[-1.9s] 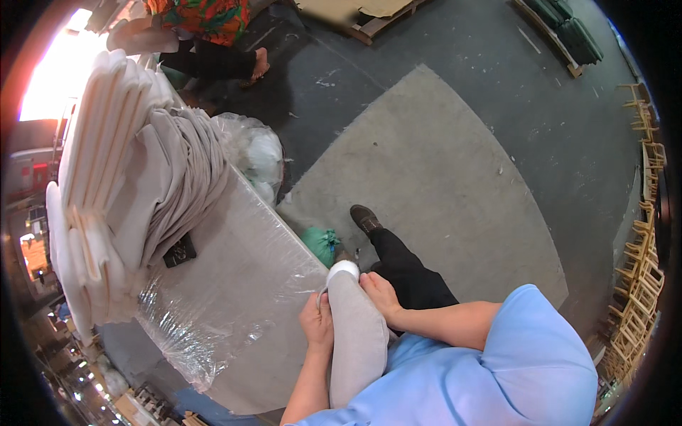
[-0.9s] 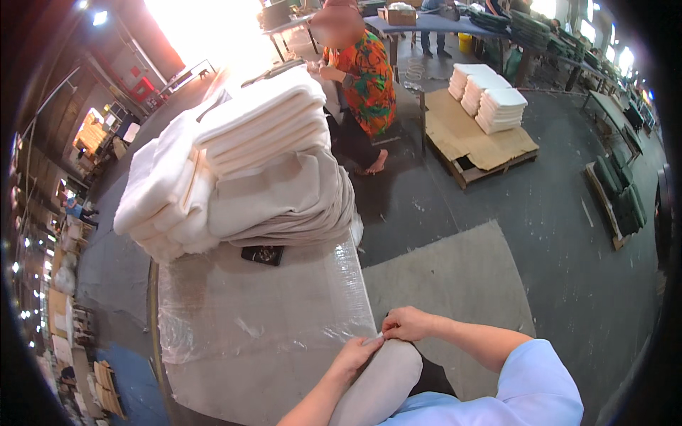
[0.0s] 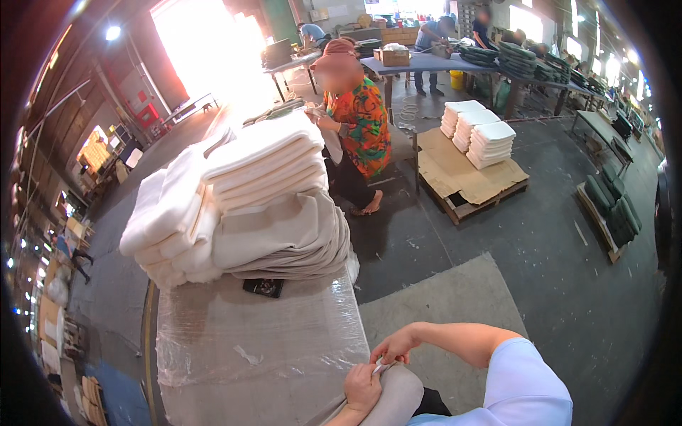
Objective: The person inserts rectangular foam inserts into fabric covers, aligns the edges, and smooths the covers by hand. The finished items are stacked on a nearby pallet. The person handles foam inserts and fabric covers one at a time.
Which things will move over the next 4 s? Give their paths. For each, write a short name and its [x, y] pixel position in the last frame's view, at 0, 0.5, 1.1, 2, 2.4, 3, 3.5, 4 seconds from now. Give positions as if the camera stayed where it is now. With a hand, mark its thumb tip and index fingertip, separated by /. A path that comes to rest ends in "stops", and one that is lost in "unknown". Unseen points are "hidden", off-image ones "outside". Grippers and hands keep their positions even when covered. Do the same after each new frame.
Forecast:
grey fabric cushion cover with foam insert: [394, 400] [395, 399] [393, 399] [379, 402] [382, 402] [373, 400] [375, 408] [376, 408]
left hand: [379, 369]/[377, 371] [381, 369]/[378, 370] [378, 368]/[375, 370] [366, 376]/[369, 380] [370, 374]/[372, 375] [360, 371]/[358, 374] [371, 376]/[369, 377] [371, 376]/[367, 376]
right hand: [381, 367]/[371, 369] [383, 369]/[378, 370] [383, 363]/[382, 362] [377, 363]/[380, 364] [375, 360]/[379, 360] [367, 351]/[369, 353] [380, 364]/[384, 367] [385, 362]/[389, 358]

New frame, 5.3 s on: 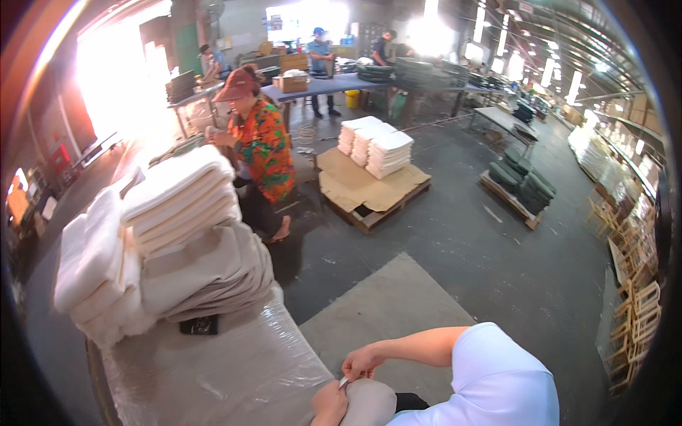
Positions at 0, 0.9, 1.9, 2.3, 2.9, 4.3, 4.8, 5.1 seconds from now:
grey fabric cushion cover with foam insert: [368, 407] outside [350, 423] [330, 425] outside [341, 424] outside outside
left hand: [345, 385]/[340, 389] [344, 379]/[340, 383] [345, 387]/[341, 380] [362, 394]/[358, 383] [362, 391]/[357, 380] [332, 407]/[335, 401] [321, 414]/[322, 406] [314, 425]/[312, 416]
right hand: [345, 383]/[350, 381] [348, 379]/[353, 381] [342, 387]/[346, 389] [343, 389]/[349, 390] [350, 398]/[352, 397] [372, 353]/[347, 363] [355, 358]/[340, 368] [348, 360]/[338, 372]

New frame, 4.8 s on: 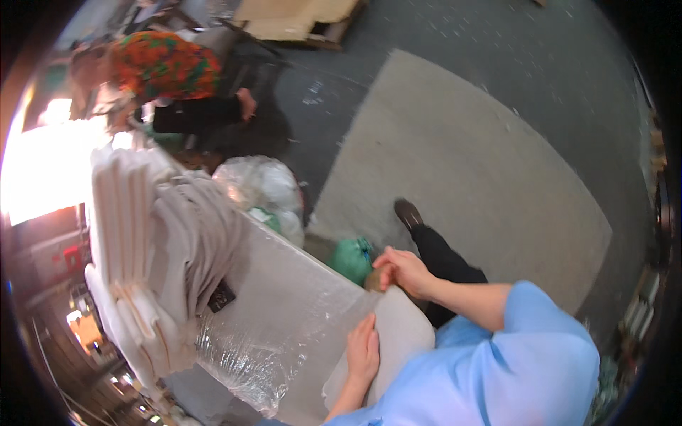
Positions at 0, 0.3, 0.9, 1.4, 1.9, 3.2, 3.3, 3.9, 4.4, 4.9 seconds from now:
grey fabric cushion cover with foam insert: [388, 347] [385, 348] [381, 345] [378, 347] [371, 352] [364, 353] [373, 346] stops
left hand: [373, 334]/[373, 319] [371, 350]/[368, 333] [350, 360]/[348, 350] [357, 396]/[342, 389] [357, 393]/[368, 366] [371, 388]/[346, 374] [381, 383]/[349, 367] [369, 242]/[382, 253] [408, 269]/[390, 273] [394, 283]/[387, 282]
right hand: [387, 246]/[375, 266] [379, 257]/[373, 275] [358, 266]/[358, 274] [357, 276]/[361, 274] [386, 299]/[380, 264] [386, 312]/[390, 306] [392, 303]/[391, 303] [395, 294]/[384, 300] [398, 281]/[392, 295] [396, 278]/[392, 293]

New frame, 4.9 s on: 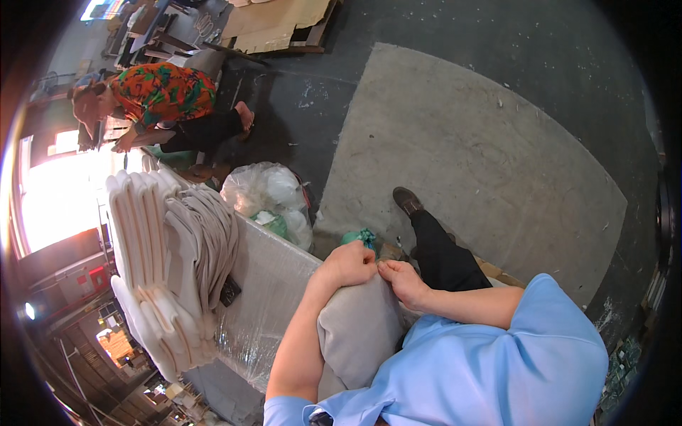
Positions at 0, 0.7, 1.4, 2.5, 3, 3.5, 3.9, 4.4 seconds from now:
grey fabric cushion cover with foam insert: [360, 330] [372, 317] [425, 279] [435, 256] [425, 267] [372, 319] [392, 319] [397, 325]
left hand: [371, 267]/[367, 267] [377, 244]/[379, 249] [406, 231]/[408, 232] [411, 233]/[414, 236] [393, 236]/[393, 236] [363, 308]/[369, 286] [378, 311]/[386, 296] [371, 315]/[367, 305]
right hand: [377, 263]/[374, 277] [386, 246]/[381, 259] [393, 241]/[386, 251] [376, 229]/[379, 241] [374, 235]/[379, 247] [402, 223]/[404, 239] [386, 239]/[387, 260] [343, 235]/[363, 259]

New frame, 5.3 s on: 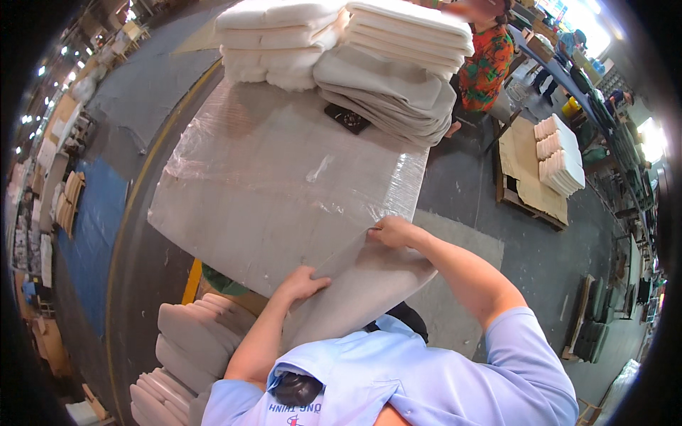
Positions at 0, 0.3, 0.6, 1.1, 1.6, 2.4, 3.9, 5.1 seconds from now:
grey fabric cushion cover with foam insert: [357, 293] [356, 292] [359, 293] [352, 292] [356, 295] [359, 253] [357, 310] [358, 305]
left hand: [328, 278]/[320, 279] [317, 265]/[314, 273] [319, 263]/[314, 273] [316, 267]/[309, 276] [301, 277]/[298, 287] [291, 293]/[272, 278] [314, 280]/[309, 284] [301, 341]/[279, 336]
right hand: [368, 234]/[373, 235] [367, 228]/[376, 233] [365, 223]/[374, 230] [360, 226]/[368, 230] [361, 229]/[367, 235] [440, 206]/[430, 204] [350, 256]/[352, 254] [400, 266]/[418, 243]

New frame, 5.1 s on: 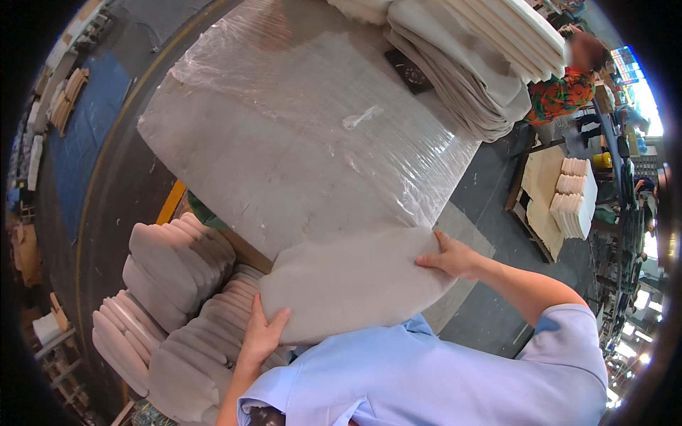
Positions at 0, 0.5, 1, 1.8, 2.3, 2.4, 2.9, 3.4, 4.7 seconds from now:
grey fabric cushion cover with foam insert: [357, 285] [354, 284] [352, 285] [355, 285] [347, 208] [341, 212] [343, 204] [356, 203] [358, 204]
left hand: [286, 311]/[259, 296] [283, 295]/[260, 293] [272, 284]/[264, 291] [252, 257]/[266, 271] [208, 87]/[245, 77] [243, 92]/[273, 88] [265, 96]/[293, 87] [296, 113]/[296, 105] [286, 75]/[310, 76]
right hand: [416, 259]/[436, 234] [413, 242]/[436, 236] [416, 235]/[434, 242] [423, 222]/[429, 233] [391, 317]/[415, 290] [375, 306]/[391, 290] [375, 192]/[369, 186] [310, 97]/[304, 91] [318, 52]/[291, 62]

